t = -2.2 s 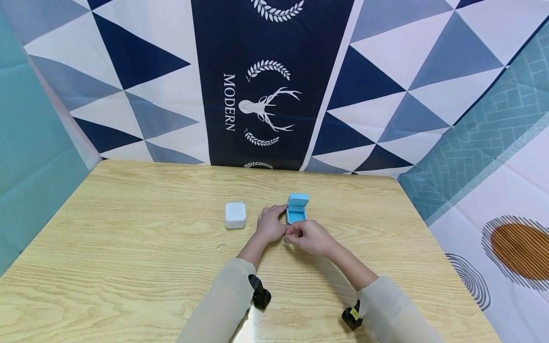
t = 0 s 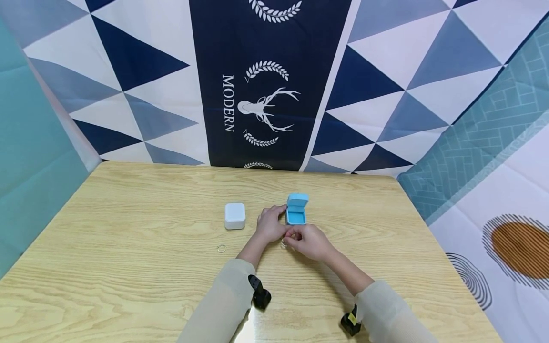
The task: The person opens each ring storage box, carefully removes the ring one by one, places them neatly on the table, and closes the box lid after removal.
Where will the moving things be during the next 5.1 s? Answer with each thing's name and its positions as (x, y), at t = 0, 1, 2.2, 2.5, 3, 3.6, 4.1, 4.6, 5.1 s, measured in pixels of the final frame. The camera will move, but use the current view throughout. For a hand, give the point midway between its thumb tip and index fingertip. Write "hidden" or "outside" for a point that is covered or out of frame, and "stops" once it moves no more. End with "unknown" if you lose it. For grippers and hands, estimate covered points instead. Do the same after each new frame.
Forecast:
right hand: (294, 241) (293, 243) (293, 243) (296, 238) (303, 229) (311, 217) (316, 210) (318, 206) (320, 201)

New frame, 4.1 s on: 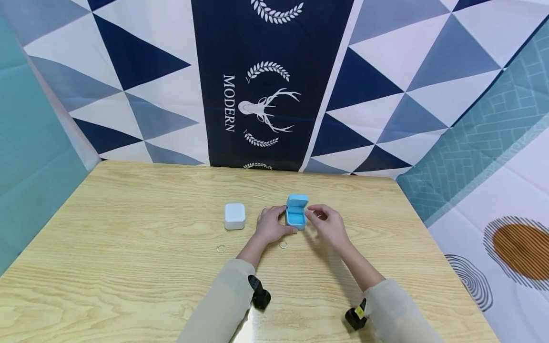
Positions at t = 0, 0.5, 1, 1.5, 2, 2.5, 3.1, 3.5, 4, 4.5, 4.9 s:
right hand: (315, 211) (318, 206) (319, 202) (318, 197) (316, 195) (314, 195) (312, 196) stops

